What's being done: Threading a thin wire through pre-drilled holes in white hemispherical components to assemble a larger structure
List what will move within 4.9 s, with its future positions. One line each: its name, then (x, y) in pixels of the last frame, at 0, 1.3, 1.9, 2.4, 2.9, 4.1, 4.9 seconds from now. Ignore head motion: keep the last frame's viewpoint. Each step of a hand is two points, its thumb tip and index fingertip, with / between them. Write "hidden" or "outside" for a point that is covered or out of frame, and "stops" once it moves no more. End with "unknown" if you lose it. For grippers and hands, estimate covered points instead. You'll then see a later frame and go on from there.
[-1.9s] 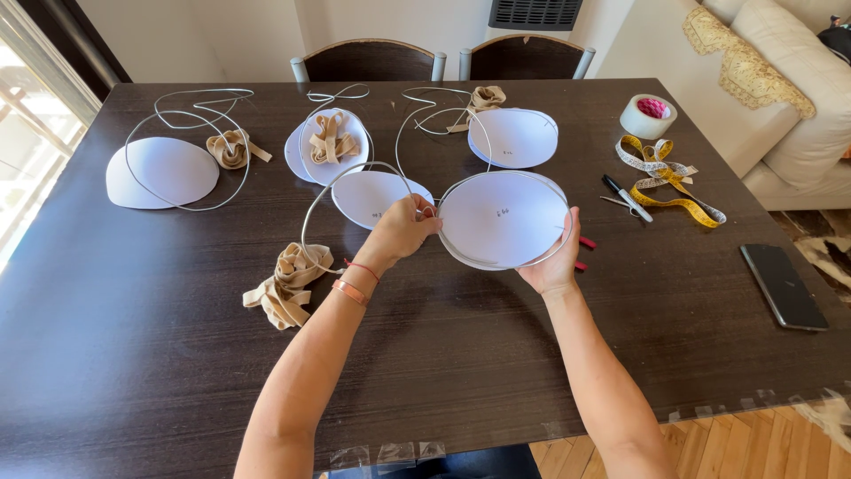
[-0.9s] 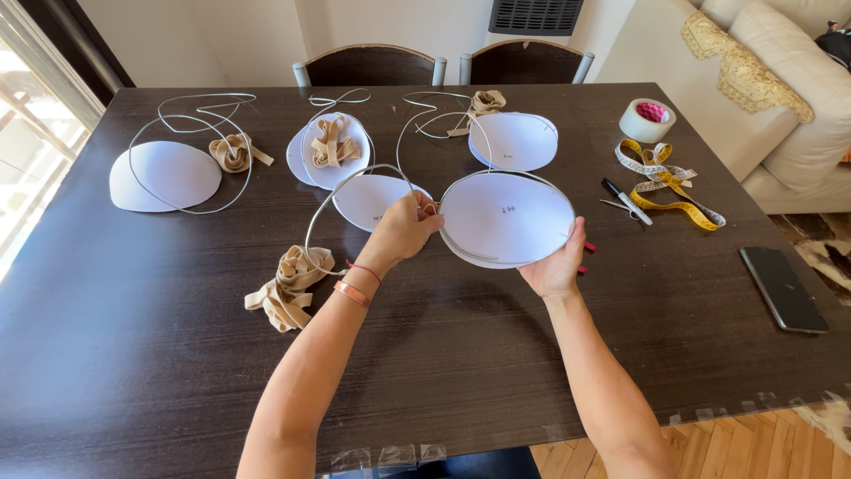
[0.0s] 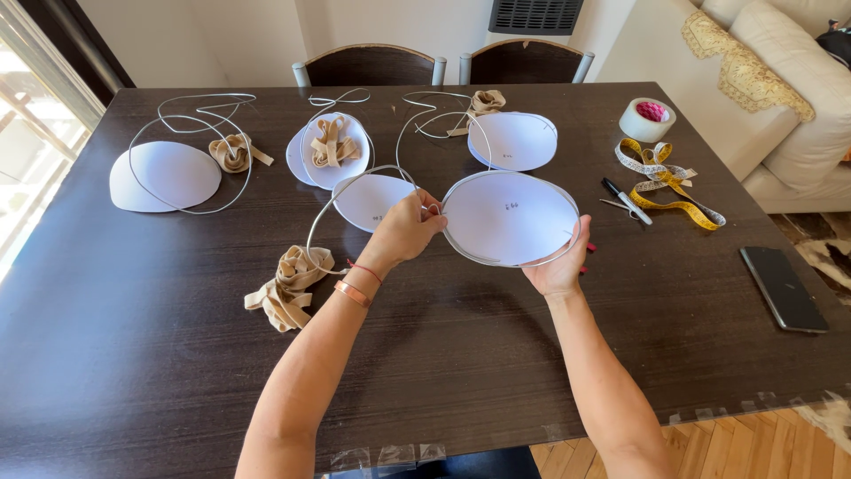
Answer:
white hemispherical cup: (511, 218) (514, 221) (502, 243) (500, 251) (497, 255) (489, 269) (487, 257)
double-loop silver wire frame: (433, 214) (436, 215) (433, 236) (433, 251) (431, 253) (428, 258) (424, 257)
left hand: (441, 225)/(438, 217) (445, 228)/(444, 221) (440, 246)/(437, 242) (440, 254)/(438, 252) (439, 259)/(436, 255) (434, 267)/(431, 258) (430, 264)/(427, 260)
right hand: (590, 216)/(547, 188) (601, 219)/(551, 184) (563, 227)/(533, 203) (558, 222)/(521, 201) (552, 227)/(510, 212) (539, 219)/(501, 221) (520, 233)/(513, 220)

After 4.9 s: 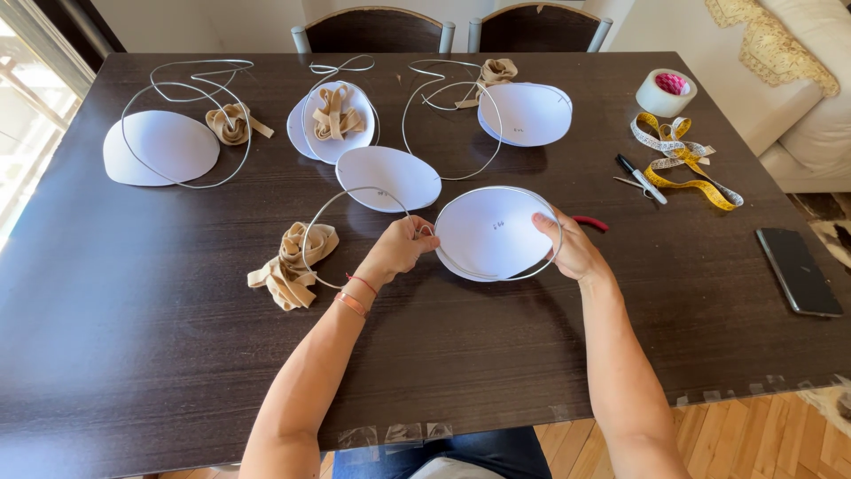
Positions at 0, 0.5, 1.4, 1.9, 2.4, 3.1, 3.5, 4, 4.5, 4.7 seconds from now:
white hemispherical cup: (495, 234) (494, 234) (510, 191) (520, 167) (530, 134) (473, 170) (450, 177) (438, 177) (443, 180) (438, 184)
double-loop silver wire frame: (429, 234) (429, 233) (440, 213) (454, 207) (461, 193) (449, 244) (443, 250) stops
left hand: (435, 241)/(432, 237) (436, 241)/(431, 238) (447, 216)/(445, 217) (466, 206)/(460, 209) (496, 220)/(425, 196) (433, 163)/(430, 143) (404, 171)/(415, 159) (389, 175)/(405, 165) (384, 180)/(428, 178) (383, 183)/(420, 179)
right hand: (530, 211)/(522, 196) (536, 209)/(525, 198) (604, 202)/(548, 166) (577, 183)/(560, 171) (592, 141)/(579, 140) (530, 144)/(511, 158) (507, 161)/(489, 160) (467, 201)/(464, 218) stops

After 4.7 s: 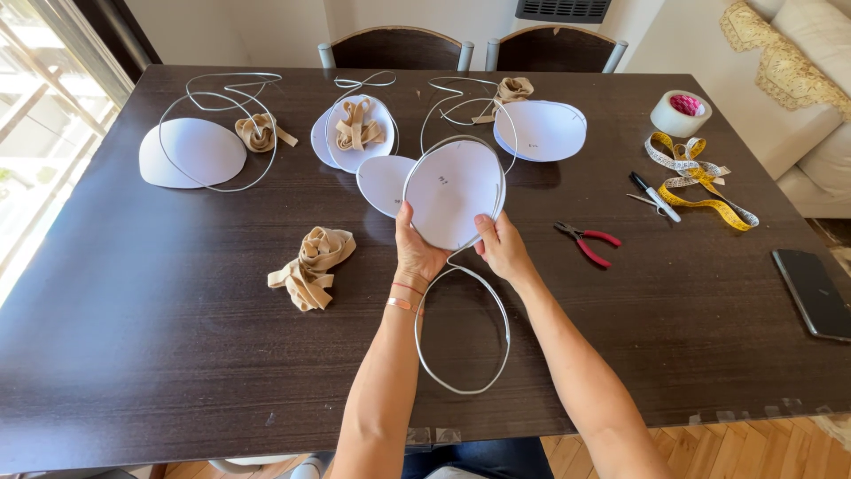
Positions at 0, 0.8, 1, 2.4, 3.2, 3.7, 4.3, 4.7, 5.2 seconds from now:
white hemispherical cup: (453, 194) (437, 194) (437, 193) (442, 191) (444, 190) (445, 190) (456, 200) (466, 216) (492, 207)
double-loop silver wire frame: (452, 261) (457, 263) (455, 264) (453, 260) (453, 261) (452, 261) (486, 258) (511, 259) (520, 247)
left hand: (401, 192)/(436, 189) (384, 204)/(420, 190) (385, 205)/(421, 190) (385, 201)/(429, 187) (388, 195)/(431, 186) (387, 198)/(430, 186) (399, 195)/(430, 183) (447, 197)/(432, 171) (481, 216)/(463, 170)
right hand: (479, 214)/(477, 227) (454, 259)/(453, 268) (454, 255)/(449, 266) (448, 251)/(458, 269) (449, 253)/(457, 269) (447, 253)/(451, 260) (485, 237)/(488, 259) (503, 246)/(513, 266) (510, 233)/(512, 260)

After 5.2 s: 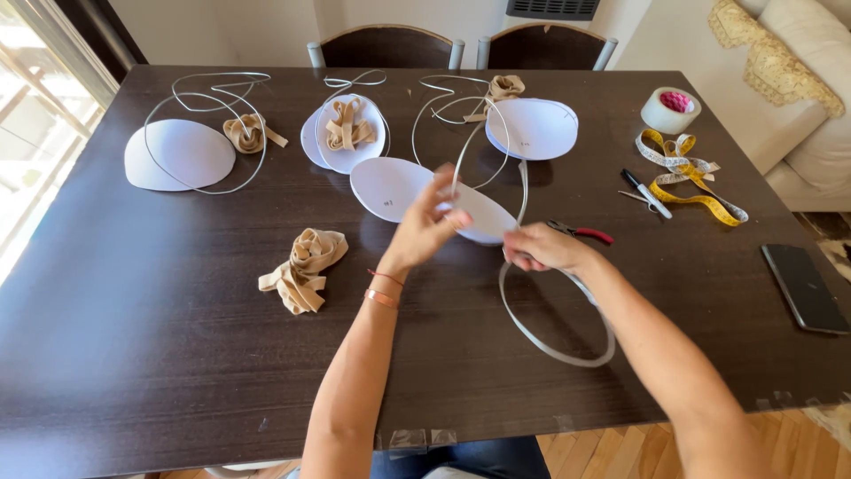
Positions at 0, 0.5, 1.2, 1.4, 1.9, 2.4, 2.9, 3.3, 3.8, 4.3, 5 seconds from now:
double-loop silver wire frame: (513, 249) (483, 238) (457, 258) (457, 272) (463, 277) (461, 279) (455, 273) (458, 280) (458, 283) (446, 246) (449, 264)
left hand: (474, 218)/(455, 172) (485, 212)/(499, 217) (478, 252)/(472, 259) (478, 290)/(468, 276) (474, 285)/(461, 285) (482, 289)/(461, 286) (484, 286)/(462, 281) (499, 281)/(482, 264) (499, 289)/(480, 266) (436, 245)/(465, 215) (466, 247)/(467, 242)
right hand: (503, 234)/(505, 261) (482, 218)/(466, 252) (513, 226)/(530, 227) (501, 235)/(514, 235) (501, 235)/(514, 236) (486, 242)/(498, 241) (523, 236)/(523, 238) (514, 238)/(514, 242) (516, 231)/(516, 242) (541, 209)/(529, 216) (531, 217)/(519, 220)

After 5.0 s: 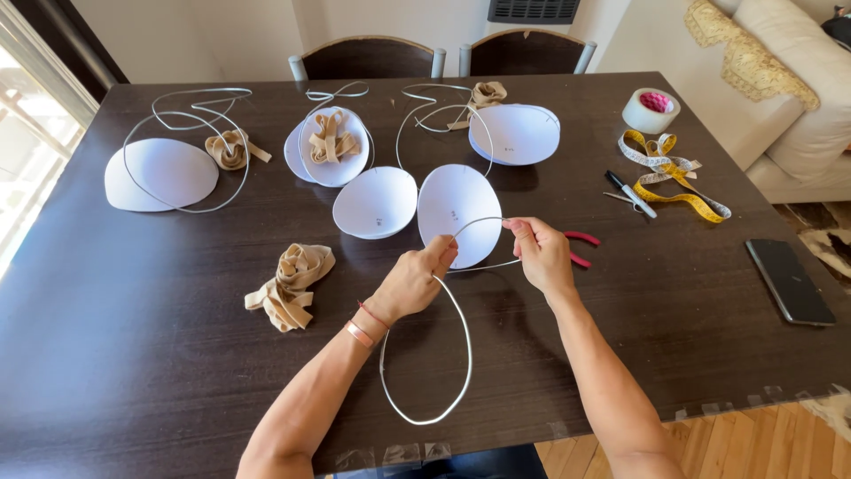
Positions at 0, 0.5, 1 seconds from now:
white hemispherical cup: (459, 216) (456, 223) (445, 233)

